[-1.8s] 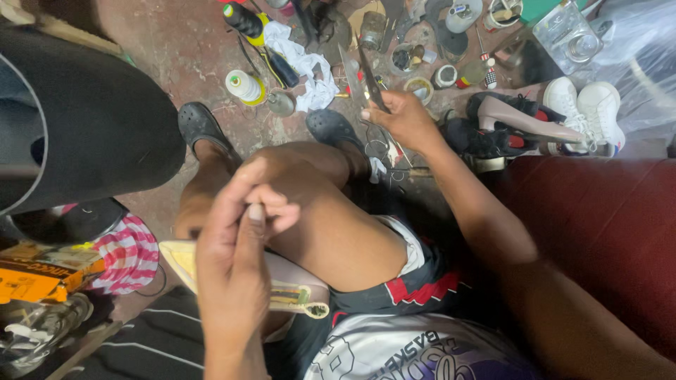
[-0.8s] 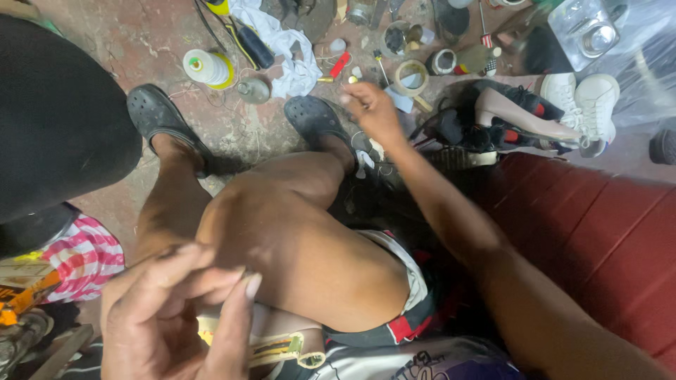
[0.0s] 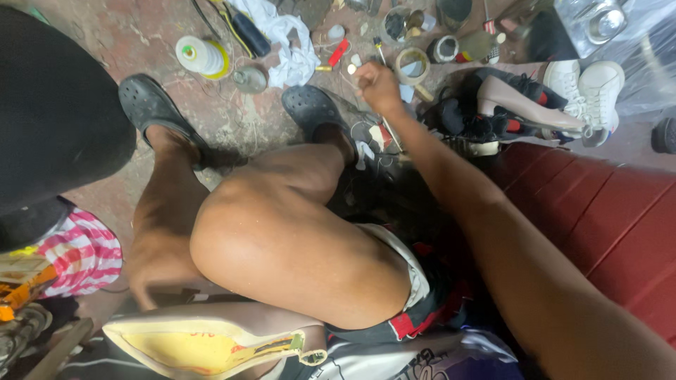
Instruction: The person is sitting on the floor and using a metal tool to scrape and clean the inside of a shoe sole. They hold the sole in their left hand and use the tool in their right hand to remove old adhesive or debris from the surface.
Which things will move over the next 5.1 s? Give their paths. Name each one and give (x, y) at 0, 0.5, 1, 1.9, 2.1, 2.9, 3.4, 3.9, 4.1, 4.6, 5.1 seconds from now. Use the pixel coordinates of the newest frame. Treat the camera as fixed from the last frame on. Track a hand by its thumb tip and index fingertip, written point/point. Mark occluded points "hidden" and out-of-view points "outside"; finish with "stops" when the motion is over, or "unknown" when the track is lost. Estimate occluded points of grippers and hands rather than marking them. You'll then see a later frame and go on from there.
pale pink high-heeled shoe with exposed yellow sole: (217, 340) (208, 329) (227, 314) (258, 340) (269, 323) (270, 329) (273, 328) (275, 325) (276, 327) (275, 322) (279, 320)
dark metal scraping knife: hidden hidden hidden (304, 213) (290, 248) (275, 258) (274, 277) (275, 307) (282, 285) (287, 281) (286, 312)
left hand: (261, 289)/(188, 260) (258, 287)/(196, 266) (244, 336)/(211, 304) (239, 310)/(251, 245) (245, 289)/(259, 235) (228, 284)/(254, 230) (229, 282)/(256, 230) (231, 280)/(257, 228) stops
right hand: (356, 75)/(351, 71) (351, 112)/(357, 96) (354, 90)/(359, 81) (320, 232)/(311, 221) (307, 256)/(307, 251) (296, 267)/(303, 259) (291, 282)/(304, 274) (289, 314)/(297, 296) (302, 296)/(316, 278) (307, 286)/(319, 271) (312, 309)/(309, 300)

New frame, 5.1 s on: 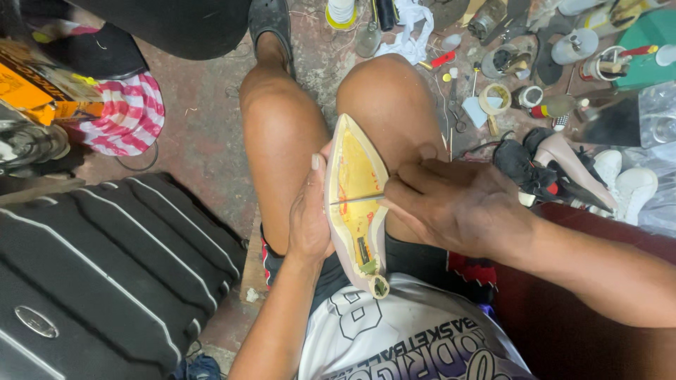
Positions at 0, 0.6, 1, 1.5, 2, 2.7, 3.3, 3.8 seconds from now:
dark metal scraping knife: (370, 197) (370, 207) (376, 176) (378, 166) (387, 137) (379, 170) (378, 186) (381, 179)
right hand: (395, 205)/(403, 191) (394, 208)/(392, 185) (391, 187)/(415, 181) (393, 181)/(411, 171) (396, 154)/(421, 149) (396, 185)/(411, 172) (398, 198)/(412, 191) (398, 191)/(414, 184)

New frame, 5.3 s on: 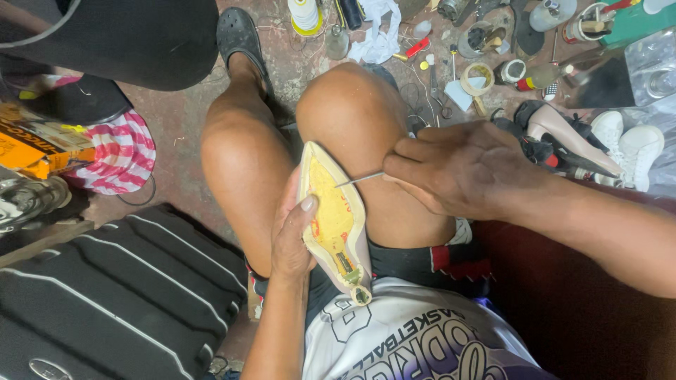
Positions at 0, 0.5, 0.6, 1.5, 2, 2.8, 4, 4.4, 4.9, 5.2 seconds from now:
dark metal scraping knife: (370, 177) (364, 151) (368, 166) (347, 154) (350, 151) (356, 142) (374, 189) (350, 148) (349, 158) (349, 155)
left hand: (309, 200)/(314, 158) (307, 199)/(314, 158) (309, 200)/(313, 157) (326, 204)/(318, 158) (327, 202)/(318, 156) (318, 205)/(316, 157) (311, 204)/(312, 159) (321, 206)/(314, 159) stops
right hand: (400, 183)/(405, 171) (399, 166)/(397, 150) (394, 178)/(400, 166) (384, 171)/(384, 161) (376, 169)/(385, 156) (390, 153)/(386, 134) (406, 194)/(402, 179) (385, 168)/(386, 154) (382, 178)/(374, 155) (387, 179)/(379, 160)

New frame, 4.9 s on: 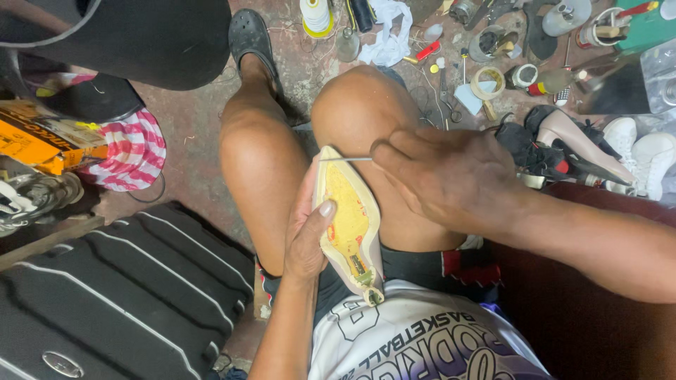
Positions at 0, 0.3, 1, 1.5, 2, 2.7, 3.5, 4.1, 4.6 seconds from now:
pale pink high-heeled shoe with exposed yellow sole: (349, 223) (348, 224) (346, 221) (346, 225) (350, 229) (349, 228) (349, 222) (330, 175) (330, 169)
dark metal scraping knife: (358, 158) (357, 156) (364, 152) (365, 147) (358, 150) (361, 146) (365, 155) (375, 146) (380, 165)
left hand: (330, 204)/(323, 158) (331, 203)/(324, 158) (326, 206)/(322, 159) (326, 208)/(322, 162) (329, 210)/(324, 164) (330, 210)/(326, 162) (326, 203)/(326, 154) (290, 143)/(302, 100) (286, 137)/(302, 97)
right hand: (390, 179)/(383, 155) (394, 180)/(388, 160) (393, 165)/(400, 153) (391, 160)/(404, 150) (387, 170)/(397, 156) (387, 159)/(400, 149) (397, 165)/(406, 157) (399, 162)/(409, 150) (417, 180)/(407, 165)

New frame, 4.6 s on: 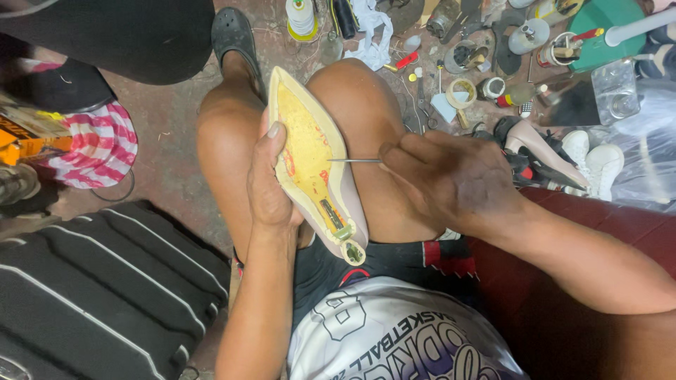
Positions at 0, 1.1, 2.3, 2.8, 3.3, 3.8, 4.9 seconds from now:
pale pink high-heeled shoe with exposed yellow sole: (316, 165) (309, 159) (307, 151) (306, 152) (303, 155) (309, 154) (310, 157)
dark metal scraping knife: (367, 160) (361, 168) (358, 194) (354, 177) (352, 173) (360, 179) (364, 155)
left hand: (275, 130)/(290, 94) (265, 121)/(283, 89) (263, 119)/(278, 86) (263, 122)/(276, 86) (258, 121)/(275, 84) (262, 122)/(277, 85) (269, 124)/(282, 84)
right hand: (401, 176)/(393, 160) (402, 182)/(384, 161) (398, 206)/(387, 190) (407, 200)/(380, 170) (394, 193)/(377, 173) (403, 197)/(385, 175) (386, 165)/(395, 157)

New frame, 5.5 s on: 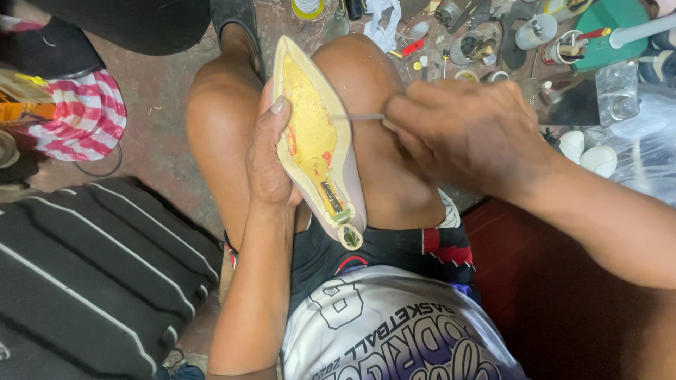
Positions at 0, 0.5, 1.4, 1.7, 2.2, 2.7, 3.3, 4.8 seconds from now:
pale pink high-heeled shoe with exposed yellow sole: (317, 142) (315, 138) (313, 138) (314, 143) (310, 142) (298, 136) (248, 107) (269, 92)
dark metal scraping knife: (370, 117) (368, 164) (366, 195) (368, 192) (370, 199) (393, 198) (383, 201) (329, 153)
left hand: (278, 105)/(293, 64) (278, 106)/(291, 67) (272, 104)/(286, 66) (271, 105)/(285, 65) (268, 105)/(282, 65) (242, 104)/(265, 65) (115, 96)/(200, 32) (215, 134)/(263, 88)
right hand: (395, 127)/(412, 123) (415, 199)/(398, 163) (409, 202)/(402, 198) (406, 204)/(399, 193) (406, 206)/(399, 196) (390, 224)/(381, 189) (332, 226)/(355, 185) (352, 163)/(346, 142)

